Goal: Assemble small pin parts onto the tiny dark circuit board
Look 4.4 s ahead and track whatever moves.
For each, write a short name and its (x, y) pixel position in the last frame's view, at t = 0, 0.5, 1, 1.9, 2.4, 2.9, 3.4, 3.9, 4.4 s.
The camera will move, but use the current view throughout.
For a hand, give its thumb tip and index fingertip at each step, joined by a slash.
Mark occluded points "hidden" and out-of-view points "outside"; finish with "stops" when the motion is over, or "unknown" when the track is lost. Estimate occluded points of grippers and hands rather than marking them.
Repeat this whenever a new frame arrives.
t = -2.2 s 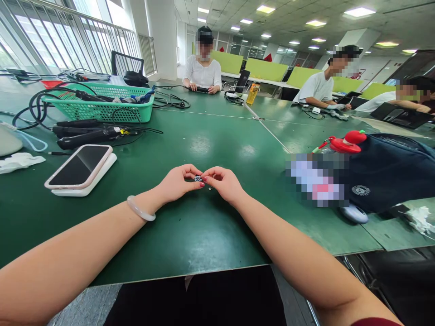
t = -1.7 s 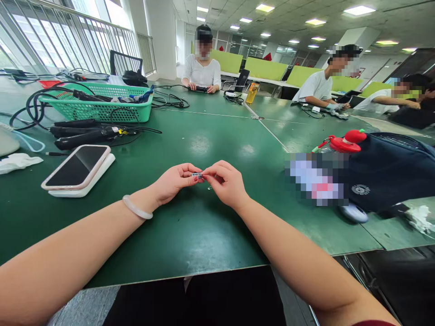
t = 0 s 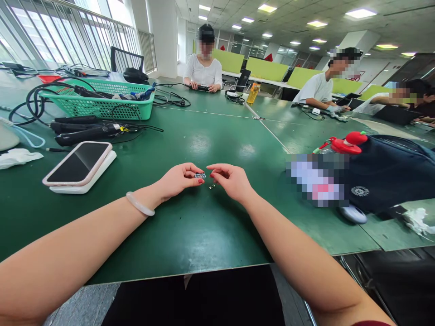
right hand: (212, 175)/(208, 172) (208, 177)/(203, 178) (210, 176)/(204, 173) (212, 180)/(210, 182) (215, 179)/(213, 181) (214, 174)/(212, 178) (207, 179)/(205, 183) (209, 178)/(208, 178) (204, 181)/(208, 180)

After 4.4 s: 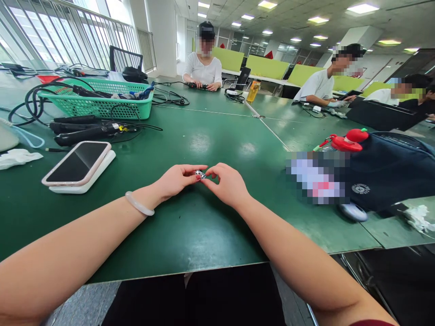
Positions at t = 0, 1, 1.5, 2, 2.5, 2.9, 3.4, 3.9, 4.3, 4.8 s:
tiny dark circuit board: hidden hidden hidden (140, 153) (166, 157) (187, 167) (191, 169) (195, 174) (200, 176) (201, 178)
left hand: (205, 178)/(207, 168) (139, 158)/(144, 155) (140, 158)/(142, 155) (144, 155)/(145, 153) (171, 160)/(173, 160) (194, 171)/(195, 171) (196, 173)/(198, 172) (196, 176)/(201, 171) (200, 182)/(205, 171) (202, 182)/(206, 176)
right hand: (203, 180)/(207, 179) (212, 167)/(213, 178) (211, 169)/(211, 180) (208, 173)/(208, 184) (205, 181)/(206, 188) (210, 177)/(208, 183) (202, 187)/(199, 185) (208, 181)/(207, 179) (208, 180)/(206, 178) (209, 180)/(204, 174)

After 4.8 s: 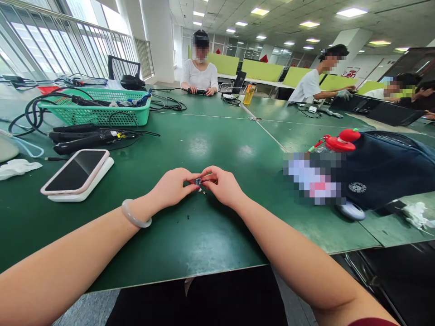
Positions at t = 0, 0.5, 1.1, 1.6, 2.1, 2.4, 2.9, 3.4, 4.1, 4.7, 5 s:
tiny dark circuit board: (198, 182) (198, 180) (198, 181) (197, 182) (189, 175) (190, 177) (192, 178) (193, 180) (196, 183) (194, 184) (191, 180)
left hand: (199, 186)/(203, 180) (199, 185)/(204, 172) (199, 185)/(202, 168) (198, 187)/(204, 166) (192, 180)/(197, 171) (194, 182)/(196, 176) (193, 181)/(196, 175) (196, 185)/(195, 178) (199, 190)/(196, 182) (198, 190)/(195, 183) (193, 184)/(191, 178)
right hand: (206, 183)/(202, 178) (206, 181)/(203, 174) (204, 180)/(200, 174) (202, 183)/(199, 174) (206, 187)/(201, 187) (202, 191)/(201, 190) (200, 187)/(201, 190) (206, 191)/(208, 196) (209, 182)/(209, 187) (201, 183)/(200, 184) (197, 189)/(199, 188)

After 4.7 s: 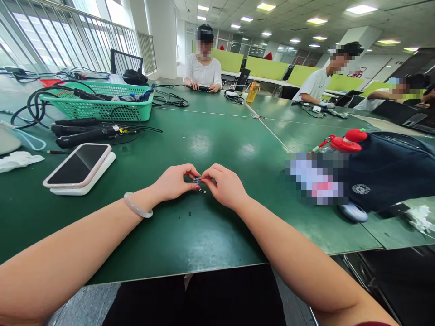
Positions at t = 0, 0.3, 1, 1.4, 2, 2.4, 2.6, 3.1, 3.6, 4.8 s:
tiny dark circuit board: (196, 181) (193, 177) (194, 178) (194, 177) (199, 181) (198, 181) (198, 180) (199, 181) (194, 174) (196, 172)
small black pin part: (190, 214) (190, 214) (190, 214) (190, 214) (190, 214) (190, 214) (190, 214) (190, 214) hidden (200, 173)
right hand: (204, 180)/(203, 182) (199, 186)/(200, 186) (202, 181)/(202, 184) (199, 185)/(202, 186) (202, 177)/(200, 181) (202, 178)/(201, 181) (203, 178)/(203, 180) (204, 178)/(204, 180) (193, 213)/(191, 214) (206, 174)/(201, 172)

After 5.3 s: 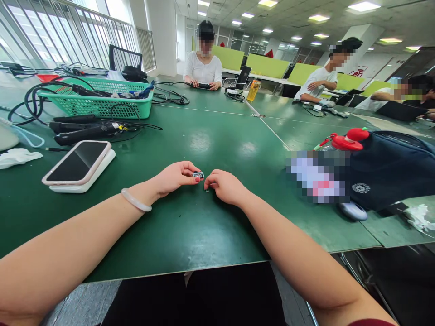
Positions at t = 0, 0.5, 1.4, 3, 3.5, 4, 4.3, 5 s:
left hand: (202, 182)/(199, 174) (203, 185)/(200, 176) (204, 188)/(201, 179) (142, 159)/(149, 155) unknown
right hand: (213, 186)/(206, 190) (211, 186)/(211, 186) (205, 179)/(204, 182) (212, 167)/(212, 175) (214, 163)/(212, 172) (222, 158)/(220, 165) (218, 162)/(216, 170) (205, 177)/(206, 171)

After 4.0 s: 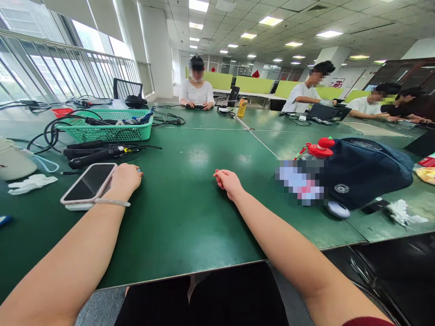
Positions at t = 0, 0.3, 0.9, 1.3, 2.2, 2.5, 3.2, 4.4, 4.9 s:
left hand: (143, 172)/(140, 173) (148, 172)/(146, 174) (197, 187)/(195, 192) (197, 184)/(196, 189) (196, 183)/(200, 185) (197, 186)/(201, 181) stops
right hand: (215, 171)/(215, 177) (212, 175)/(211, 182) (201, 188)/(203, 183) (197, 195)/(199, 188) (197, 192)/(197, 193) (200, 188)/(200, 187) stops

